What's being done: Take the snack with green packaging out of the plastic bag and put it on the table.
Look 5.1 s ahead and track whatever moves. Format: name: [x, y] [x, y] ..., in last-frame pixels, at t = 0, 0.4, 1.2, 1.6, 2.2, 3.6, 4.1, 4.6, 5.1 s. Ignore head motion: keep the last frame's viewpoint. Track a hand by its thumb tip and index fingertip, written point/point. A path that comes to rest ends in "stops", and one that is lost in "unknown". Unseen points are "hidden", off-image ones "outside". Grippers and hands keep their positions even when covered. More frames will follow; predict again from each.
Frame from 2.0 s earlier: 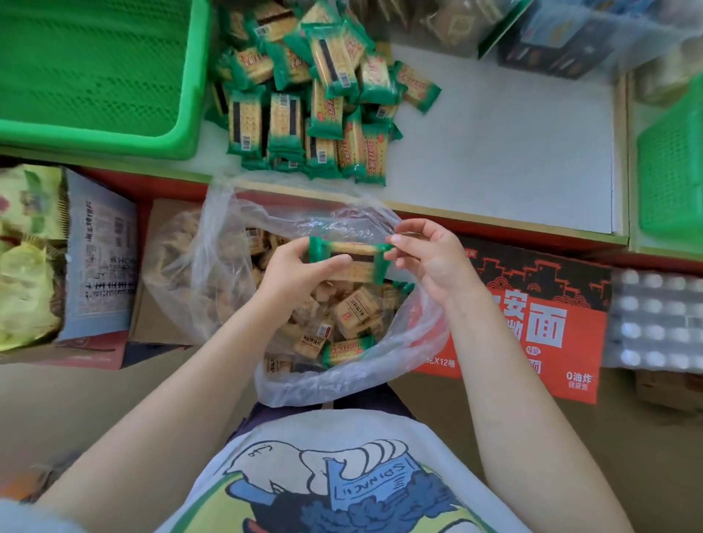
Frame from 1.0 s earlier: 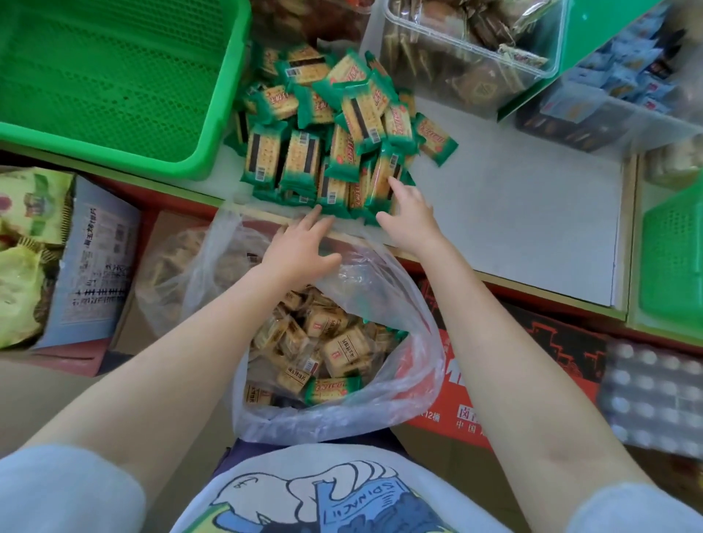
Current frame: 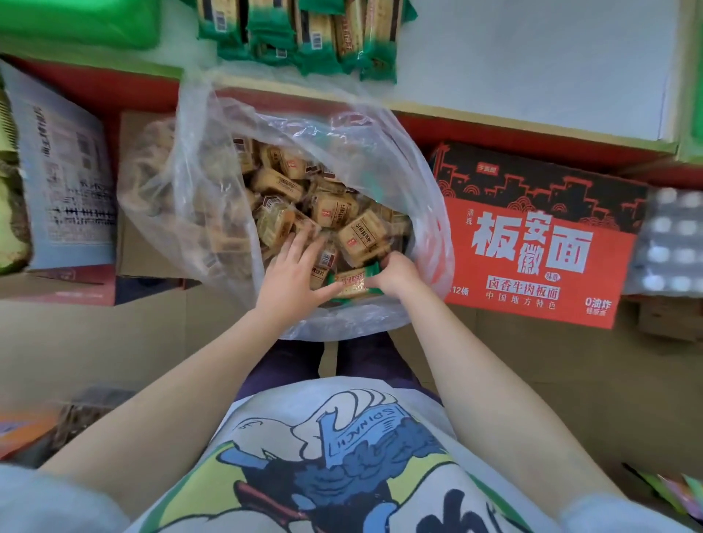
green-wrapped cracker pack: [355, 282] [365, 260] outside outside outside stops
green-wrapped cracker pack: hidden [362, 287] [362, 287] [362, 287] [362, 287] [351, 123] outside outside outside
clear plastic bag of snacks: [291, 209] [291, 209] [291, 209] [291, 209] [291, 209] [291, 209] [291, 209] [291, 209] [309, 201]
left hand: [343, 283]/[322, 235] [340, 268]/[327, 238] [328, 122]/[305, 79] [326, 126]/[303, 78] [327, 270]/[310, 233] [353, 72]/[329, 45] [322, 130]/[301, 86] [356, 178]/[342, 202] [411, 184]/[415, 137]
right hand: [364, 281]/[380, 269] [377, 259]/[380, 252] outside outside [361, 249]/[361, 253] [375, 125]/[367, 126] outside [397, 209]/[441, 175] [441, 190]/[443, 188]

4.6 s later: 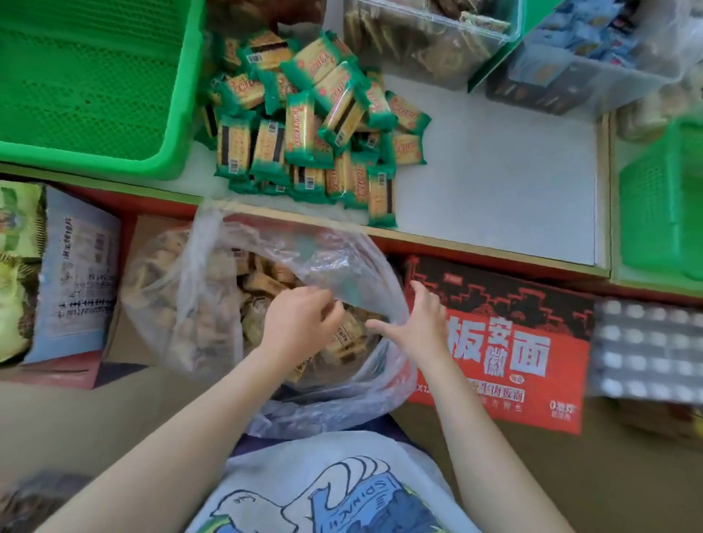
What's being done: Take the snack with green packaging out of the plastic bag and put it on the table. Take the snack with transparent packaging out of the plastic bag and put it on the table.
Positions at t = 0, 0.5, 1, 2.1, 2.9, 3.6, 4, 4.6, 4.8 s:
green-wrapped cracker pack: hidden [390, 311] [390, 311] [363, 288] [329, 107] stops
clear-wrapped brown snack: [345, 335] [345, 335] [345, 335] [345, 335] [345, 335] [327, 337] [316, 295] [528, 224] [526, 199]
clear plastic bag of snacks: [275, 313] [295, 317] [286, 303] stops
left hand: [334, 298]/[321, 316] [382, 299]/[388, 260] [352, 283]/[378, 245] [331, 233]/[328, 221] [333, 222]/[329, 210] [270, 342]/[273, 303] [285, 309]/[281, 291] [461, 259]/[448, 234] [449, 265]/[437, 239]
right hand: [371, 319]/[411, 289] [409, 304]/[412, 301] [424, 254]/[417, 261] [364, 286]/[362, 268] [348, 154]/[354, 144] [314, 319]/[321, 288] [316, 287]/[324, 285] [548, 226]/[537, 239] [537, 214]/[527, 221]

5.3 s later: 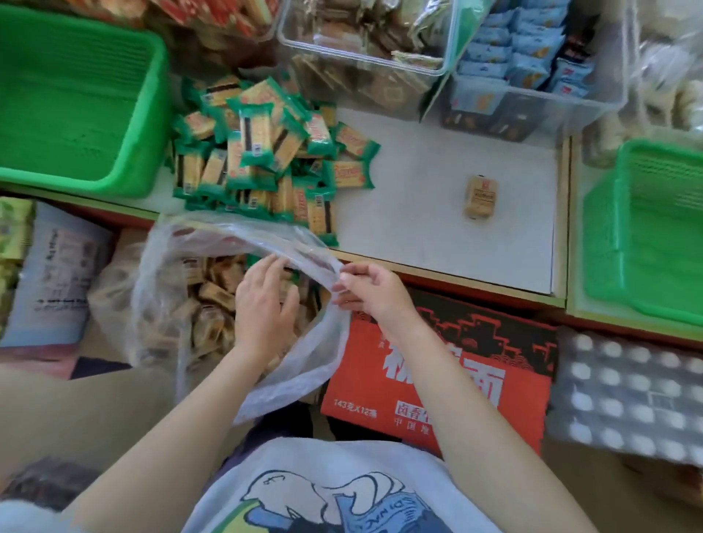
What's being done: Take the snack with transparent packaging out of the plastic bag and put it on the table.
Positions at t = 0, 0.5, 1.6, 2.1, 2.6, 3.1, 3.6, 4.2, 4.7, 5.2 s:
clear-wrapped brown snack: hidden [273, 351] [469, 215] stops
clear-wrapped brown snack: hidden hidden hidden hidden [256, 342] [259, 320] [463, 227] [516, 221] stops
left hand: [291, 286]/[284, 261] [216, 349]/[210, 310] [362, 288]/[357, 252] [260, 303]/[251, 277] [197, 368]/[195, 327] [203, 336]/[200, 309] [377, 276]/[367, 251] [306, 288]/[298, 268] [210, 359]/[198, 329] [201, 350]/[195, 320]
right hand: [344, 278]/[343, 274] [260, 353]/[276, 328] [463, 240]/[476, 240] [306, 287]/[306, 278] [218, 351]/[255, 322] [237, 320]/[256, 327] [464, 235]/[461, 244] [355, 266]/[348, 267] [241, 350]/[264, 336] [239, 331]/[269, 323]

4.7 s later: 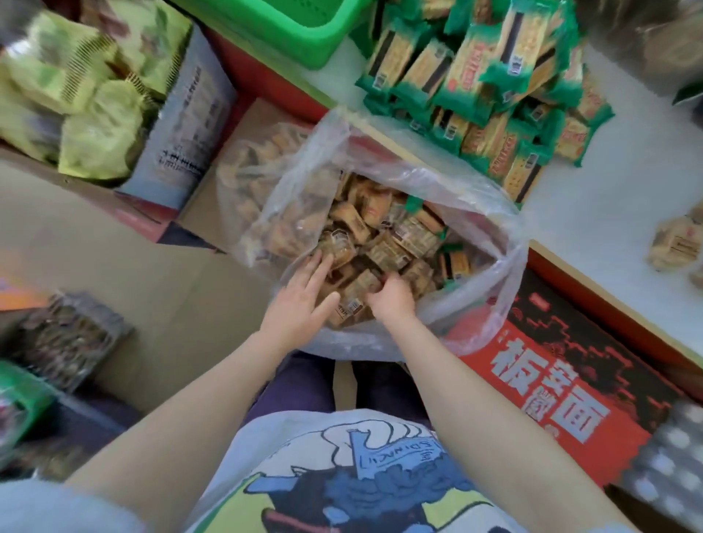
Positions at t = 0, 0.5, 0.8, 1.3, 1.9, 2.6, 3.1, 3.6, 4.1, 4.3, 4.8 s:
clear-wrapped brown snack: [358, 295] [374, 290] [599, 250] [667, 236] [651, 223] stops
clear-wrapped brown snack: [387, 255] [387, 255] [387, 255] [387, 255] [388, 252] [395, 242] [691, 273] outside stops
clear-wrapped brown snack: [415, 236] [415, 236] [415, 236] [415, 236] [415, 236] [415, 236] [415, 236] [415, 236] [416, 235] [407, 230] [445, 259]
left hand: [336, 291]/[328, 253] [346, 284]/[339, 245] [521, 276]/[505, 237] [559, 300]/[548, 260] [332, 287]/[314, 248] [352, 252]/[343, 214] [567, 298]/[564, 259] [525, 277]/[520, 244] [340, 275]/[323, 234] [337, 275]/[321, 233] [439, 238]/[433, 250]
right hand: [357, 290]/[377, 282] [379, 275]/[402, 275] [634, 264]/[611, 257] [681, 269]/[668, 270] [379, 263]/[384, 270] [401, 246]/[401, 240] outside/[699, 289] [592, 271]/[586, 264] [407, 232]/[426, 244] [399, 224]/[423, 245] [459, 285]/[458, 252]

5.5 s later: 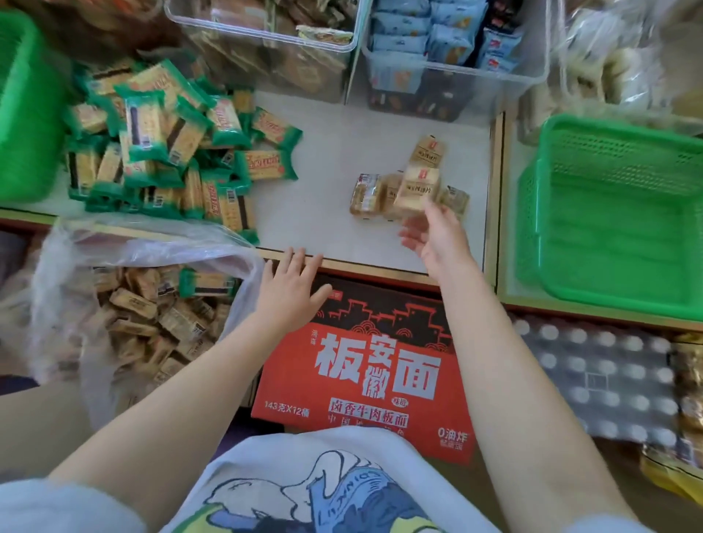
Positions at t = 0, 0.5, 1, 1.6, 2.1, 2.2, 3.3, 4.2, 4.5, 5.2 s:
clear-wrapped brown snack: [416, 189] [421, 172] stops
clear-wrapped brown snack: [182, 323] [186, 323] [190, 323] [228, 278] [392, 230] [387, 239] stops
clear-wrapped brown snack: hidden hidden hidden hidden hidden hidden [224, 355] [223, 254] [349, 265] [433, 249]
left hand: [328, 281]/[318, 249] [226, 312]/[220, 297] [160, 348]/[145, 317] [151, 304]/[149, 281] [301, 276]/[290, 245] [293, 268]/[285, 239] [165, 389]/[148, 354] [191, 251]/[201, 250] [332, 231]/[331, 240] [213, 295]/[208, 281]
right hand: [421, 200]/[413, 208] [283, 278]/[279, 278] [175, 329]/[200, 316] [212, 273]/[225, 292] [382, 252]/[392, 248] [368, 259]/[371, 254] [188, 378]/[207, 365] [244, 276]/[247, 265] [354, 256]/[356, 284] [285, 281]/[277, 281]

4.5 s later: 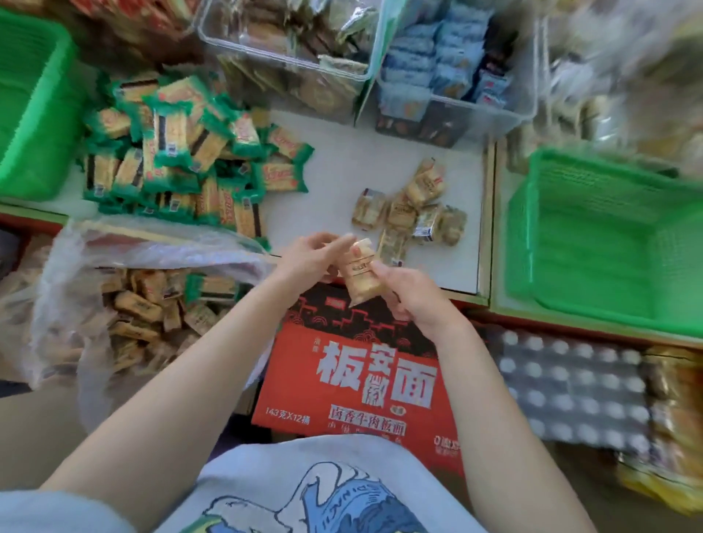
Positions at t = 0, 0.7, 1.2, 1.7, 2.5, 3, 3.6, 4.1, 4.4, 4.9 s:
clear-wrapped brown snack: [360, 273] [435, 262] stops
clear-wrapped brown snack: hidden hidden [230, 327] [237, 332] [266, 277] [433, 234] [430, 223] stops
clear-wrapped brown snack: hidden hidden hidden hidden hidden hidden hidden [229, 341] [235, 347] [195, 324]
left hand: [352, 238]/[348, 247] [231, 295]/[224, 282] [174, 380]/[157, 356] [179, 372]/[159, 356] [233, 276]/[237, 275] [348, 289]/[336, 263] [237, 308]/[240, 309] [226, 341]/[230, 333] [235, 355]/[232, 346] [177, 322]/[182, 321]
right hand: [372, 262]/[372, 288] [302, 284]/[295, 284] [231, 337]/[230, 332] [226, 352]/[232, 325] [255, 294]/[257, 253] [438, 233]/[422, 247] [306, 295]/[310, 295] [236, 342]/[252, 318] [238, 342]/[252, 318] [221, 309]/[224, 304]

